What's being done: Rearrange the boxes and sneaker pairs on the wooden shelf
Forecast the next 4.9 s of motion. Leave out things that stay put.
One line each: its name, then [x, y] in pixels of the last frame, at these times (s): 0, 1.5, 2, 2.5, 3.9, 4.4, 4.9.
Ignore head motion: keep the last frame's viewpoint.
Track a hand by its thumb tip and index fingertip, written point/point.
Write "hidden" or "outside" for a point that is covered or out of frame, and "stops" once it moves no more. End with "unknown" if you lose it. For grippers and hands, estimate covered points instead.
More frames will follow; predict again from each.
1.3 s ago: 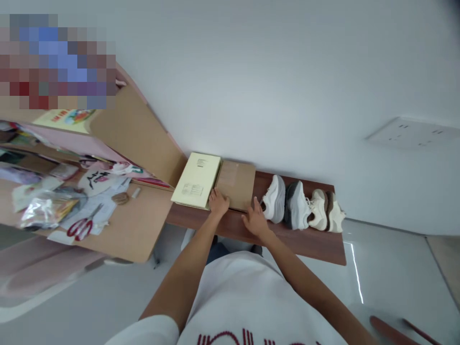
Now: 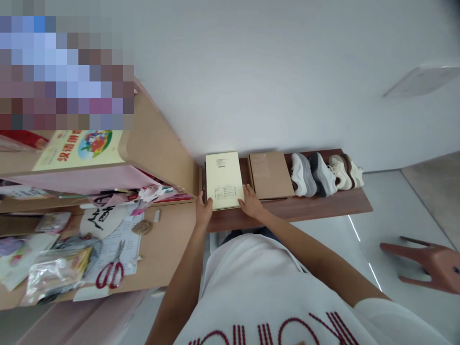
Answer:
right hand: [239, 200]/[243, 186] [239, 190]/[240, 188] [244, 192]/[242, 192] [231, 196]/[237, 188] [235, 197]/[241, 185] [247, 196]/[246, 189] [232, 200]/[236, 189]

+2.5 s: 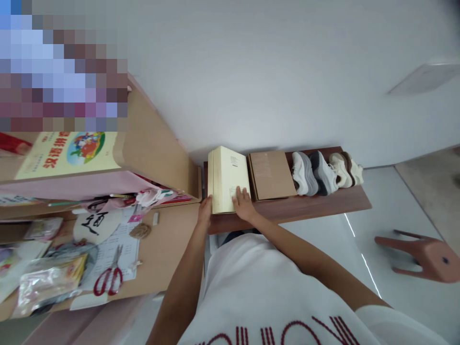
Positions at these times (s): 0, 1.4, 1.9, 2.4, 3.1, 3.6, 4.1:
right hand: [233, 197]/[238, 189] [237, 199]/[243, 186] [249, 197]/[248, 189] [234, 201]/[237, 189] [236, 199]/[238, 193] [235, 199]/[237, 192] [239, 201]/[243, 190]

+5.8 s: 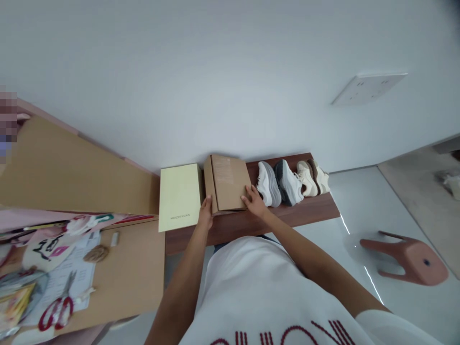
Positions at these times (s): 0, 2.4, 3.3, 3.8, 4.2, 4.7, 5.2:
left hand: [209, 196]/[213, 195] [216, 206]/[210, 205] stops
right hand: [241, 198]/[245, 187] [244, 201]/[250, 188] [241, 198]/[243, 191] [239, 198]/[242, 191] [254, 199]/[254, 194] [297, 199]/[297, 193] [295, 201]/[296, 200]

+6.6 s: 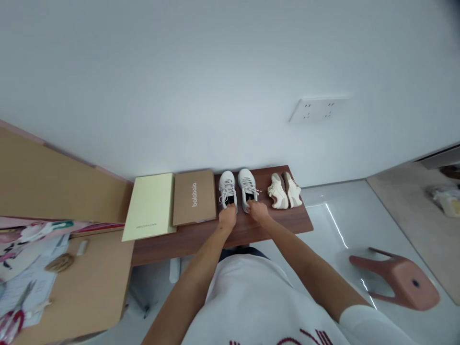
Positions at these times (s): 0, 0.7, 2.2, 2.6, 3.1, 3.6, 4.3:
small cream sneaker: [278, 191] [278, 191] [273, 180] [271, 181] [272, 183] stops
small cream sneaker: [293, 190] [293, 190] [290, 179] [287, 180] stops
left hand: [233, 212]/[235, 210] [257, 221]/[259, 210] [277, 198]/[276, 194] [277, 197]/[276, 191] [280, 200]/[278, 192] [278, 204]/[278, 203] [254, 251]/[255, 255]
right hand: [247, 210]/[249, 208] [272, 206]/[270, 202] [292, 196]/[291, 195] [291, 196]/[288, 193] [291, 197]/[288, 194] [296, 199]/[293, 196] [291, 240]/[287, 238]

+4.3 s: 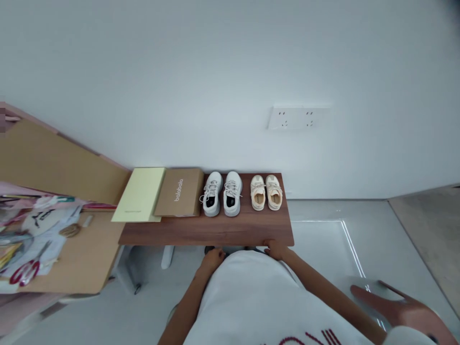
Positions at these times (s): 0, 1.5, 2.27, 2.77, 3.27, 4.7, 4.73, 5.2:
left hand: [223, 254]/[224, 258] [208, 211]/[210, 211] [264, 205]/[263, 204] [259, 209]/[260, 208] [215, 219]/[216, 213] [160, 220]/[160, 212] [160, 222]/[159, 212] [162, 231]/[165, 222]
right hand: [264, 251]/[261, 249] [243, 205]/[244, 207] [274, 203]/[276, 204] [282, 207]/[284, 210] [267, 215]/[271, 211] [185, 210]/[180, 214] [185, 210]/[180, 214] [192, 212]/[198, 209]

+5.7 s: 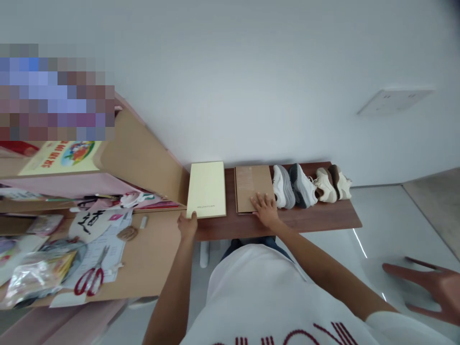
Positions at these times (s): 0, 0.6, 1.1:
left hand: [192, 211]/[186, 211] [190, 204]/[199, 206] [189, 215]/[188, 210]
right hand: [254, 214]/[250, 201] [220, 209]/[221, 201] [212, 205]/[211, 205]

